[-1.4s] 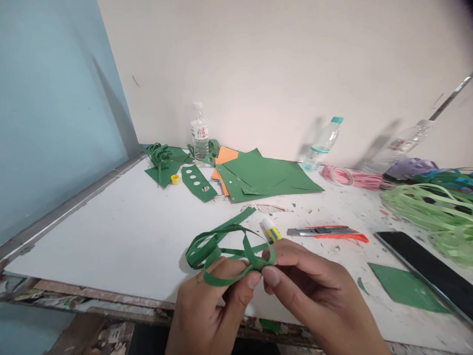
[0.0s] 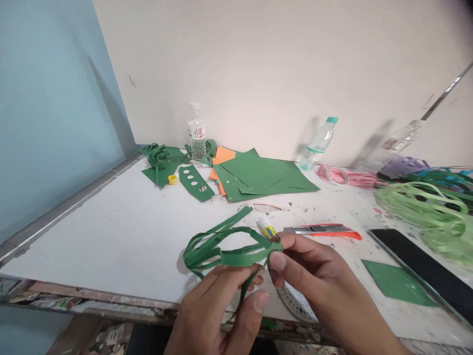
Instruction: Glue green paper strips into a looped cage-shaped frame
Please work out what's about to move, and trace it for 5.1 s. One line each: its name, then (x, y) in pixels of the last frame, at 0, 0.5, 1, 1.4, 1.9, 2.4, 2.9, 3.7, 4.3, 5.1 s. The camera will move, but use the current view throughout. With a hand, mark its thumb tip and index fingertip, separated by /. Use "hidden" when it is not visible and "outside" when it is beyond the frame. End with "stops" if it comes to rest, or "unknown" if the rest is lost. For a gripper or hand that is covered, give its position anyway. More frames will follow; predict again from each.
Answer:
green paper strip cage frame: (231, 248) (244, 240) (235, 215) (205, 254) (230, 285) (225, 270) (227, 273) (228, 267) (232, 267) (252, 301)
left hand: (254, 292)/(264, 269) (232, 278)/(203, 229) (224, 256)/(215, 218) (204, 258)/(184, 213) (243, 259)/(261, 234) (252, 251)/(254, 244) (252, 266)/(252, 254) (250, 244)/(255, 237) (250, 255)/(261, 261) (250, 304)/(269, 300)
right hand: (265, 258)/(269, 267) (299, 218)/(312, 247) unknown

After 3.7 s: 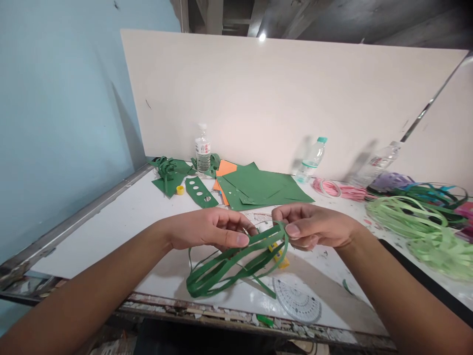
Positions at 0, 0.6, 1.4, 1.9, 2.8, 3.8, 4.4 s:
green paper strip cage frame: (235, 263) (239, 262) (254, 286) (259, 288) (275, 295) (234, 242) (229, 244)
left hand: (252, 242)/(257, 239) (253, 249)/(261, 257) (253, 288)/(268, 287) (258, 275)/(267, 275) (224, 315)/(273, 317) (226, 204)/(234, 193) (225, 209)/(231, 195)
right hand: (287, 233)/(287, 231) (277, 213)/(277, 215) (320, 259)/(308, 249) (315, 238)/(305, 232) (371, 254)/(344, 240) (295, 311)/(284, 322) (247, 274)/(234, 260)

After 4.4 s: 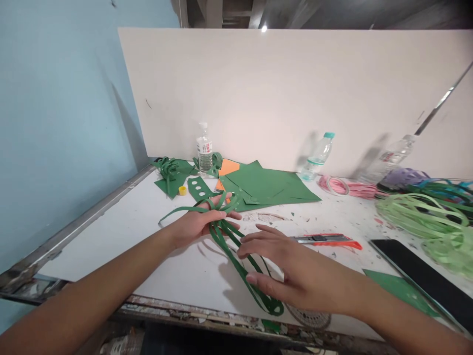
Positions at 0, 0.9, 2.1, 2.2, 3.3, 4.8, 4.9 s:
green paper strip cage frame: (233, 247) (226, 248) (222, 239) (223, 239) (226, 246) (214, 234) (214, 238)
left hand: (228, 211)/(234, 196) (228, 208)/(235, 202) (230, 213)/(233, 202) (229, 212)/(234, 201) (228, 208)/(232, 199) (201, 207)/(199, 215) (194, 223)/(191, 229)
right hand: (252, 281)/(238, 265) (254, 288)/(225, 236) (236, 318)/(207, 269) (236, 319)/(208, 266) (261, 287)/(261, 283) (259, 253)/(261, 255) (257, 256)/(260, 258)

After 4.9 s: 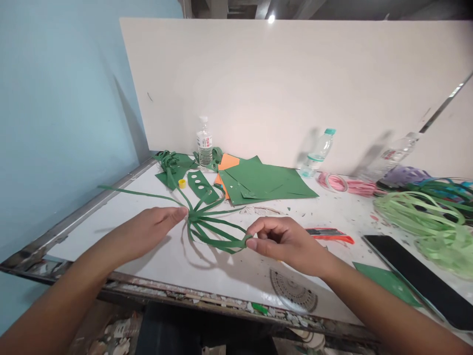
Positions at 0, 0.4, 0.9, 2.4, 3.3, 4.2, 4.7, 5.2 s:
green paper strip cage frame: (208, 227) (220, 232) (213, 223) (216, 230) (216, 229) (219, 232) (222, 235) (229, 245)
yellow and white glue stick: (266, 236) (266, 236) (266, 236) (266, 236) (266, 236) (266, 236) (267, 220) (264, 221)
left hand: (190, 212)/(188, 219) (230, 254)/(234, 238) (230, 252)/(234, 254) (207, 261)/(212, 256) (175, 207)/(178, 200) (208, 216)/(211, 213) (208, 222)/(210, 217) (225, 243)/(234, 235)
right hand: (247, 243)/(250, 246) (245, 250)/(247, 252) (242, 257)/(246, 255) (255, 220)/(252, 237) (243, 257)/(242, 252) (263, 228)/(264, 216) (262, 220)/(262, 209) (260, 223)/(259, 212)

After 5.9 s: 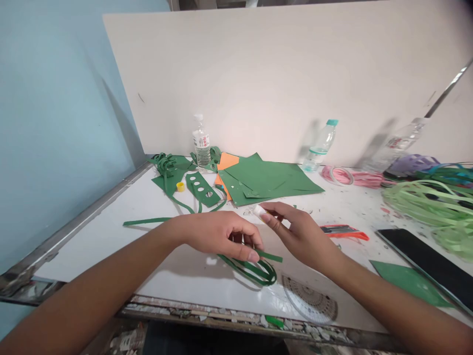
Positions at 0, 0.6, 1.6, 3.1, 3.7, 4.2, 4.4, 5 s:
green paper strip cage frame: (240, 264) (231, 254) (235, 252) (238, 248) (228, 242) (233, 251) (235, 254) (238, 254)
yellow and white glue stick: (263, 214) (276, 224) (273, 226) (281, 221) (278, 221) (281, 220) (279, 223) (275, 228)
left hand: (261, 262)/(259, 261) (254, 222)/(258, 229) (263, 212)/(248, 228) (263, 199)/(259, 214) (243, 173)/(248, 183) (261, 200)/(253, 218) (268, 208)/(256, 226) (271, 216)/(260, 228)
right hand: (262, 212)/(256, 212) (274, 198)/(269, 222) (271, 206)/(266, 233) (277, 199)/(269, 224) (276, 200)/(270, 222) (280, 198)/(268, 218) (280, 203)/(264, 223) (275, 214)/(269, 239)

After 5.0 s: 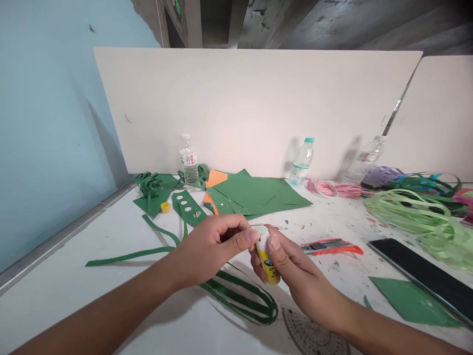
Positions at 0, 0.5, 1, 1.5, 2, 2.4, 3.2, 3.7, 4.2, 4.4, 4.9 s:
green paper strip cage frame: (228, 291) (228, 294) (228, 293) (234, 295) (238, 297) (238, 299) (236, 301) (235, 300) (236, 297) (236, 298) (246, 301)
yellow and white glue stick: (267, 256) (267, 254) (267, 254) (271, 256) (274, 261) (272, 261) (270, 274) (269, 265) (272, 258) (270, 253) (269, 240)
left hand: (263, 238)/(252, 254) (266, 238)/(249, 253) (267, 251)/(248, 259) (272, 249)/(250, 263) (274, 268)/(251, 271) (272, 258)/(248, 268) (273, 263)/(245, 280) (277, 265)/(246, 274) (274, 253)/(248, 268) (273, 244)/(250, 263) (236, 233)/(217, 275)
right hand: (267, 235)/(263, 266) (266, 241)/(264, 267) (267, 249)/(266, 273) (271, 267)/(253, 270) (277, 273)/(258, 278) (274, 273)/(253, 275) (274, 289)/(246, 283) (269, 277)/(251, 281) (272, 263)/(255, 277) (263, 261)/(249, 267) (262, 235)/(263, 252)

